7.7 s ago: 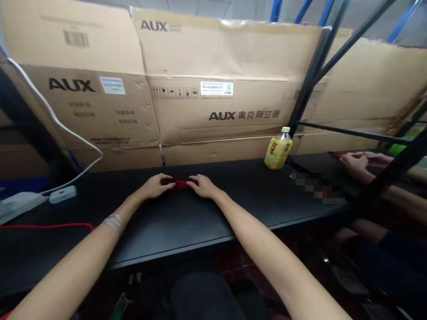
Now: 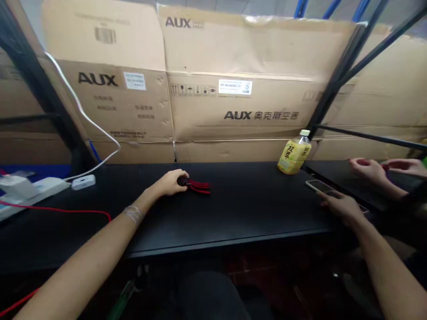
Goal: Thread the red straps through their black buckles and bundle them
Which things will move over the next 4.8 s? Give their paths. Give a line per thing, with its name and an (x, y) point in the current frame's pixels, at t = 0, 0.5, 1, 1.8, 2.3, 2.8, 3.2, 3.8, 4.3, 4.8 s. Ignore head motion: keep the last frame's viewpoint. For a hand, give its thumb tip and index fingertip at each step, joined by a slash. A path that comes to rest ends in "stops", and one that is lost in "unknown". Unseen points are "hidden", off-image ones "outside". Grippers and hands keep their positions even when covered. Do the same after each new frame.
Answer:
right hand: (315, 192)/(326, 191) (273, 186)/(273, 183) (192, 194)/(190, 181) (204, 190)/(200, 183) (207, 191)/(204, 184) stops

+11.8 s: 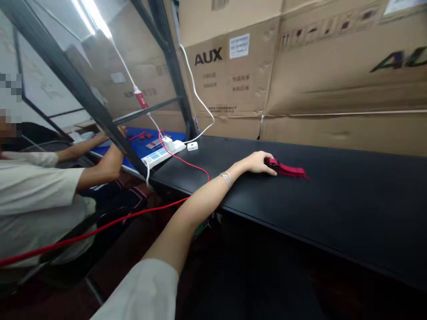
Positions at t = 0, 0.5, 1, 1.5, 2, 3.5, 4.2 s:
bundle of red straps with black buckles: (286, 169) (284, 169) (279, 165) (273, 159) (273, 161) stops
left hand: (276, 175)/(273, 167) (275, 175)/(273, 167) (270, 170)/(271, 162) (264, 166)/(268, 154) (262, 166)/(267, 156) (269, 164)/(267, 154) (268, 169)/(269, 155)

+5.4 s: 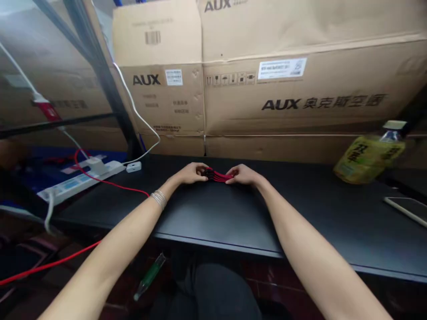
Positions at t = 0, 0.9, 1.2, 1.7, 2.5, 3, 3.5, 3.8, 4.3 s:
left hand: (208, 181)/(212, 170) (210, 179)/(207, 170) (209, 179)/(205, 172) (207, 178)/(205, 172) (203, 177)/(204, 175) stops
right hand: (226, 184)/(225, 177) (220, 178)/(221, 176) (220, 178)/(220, 176) stops

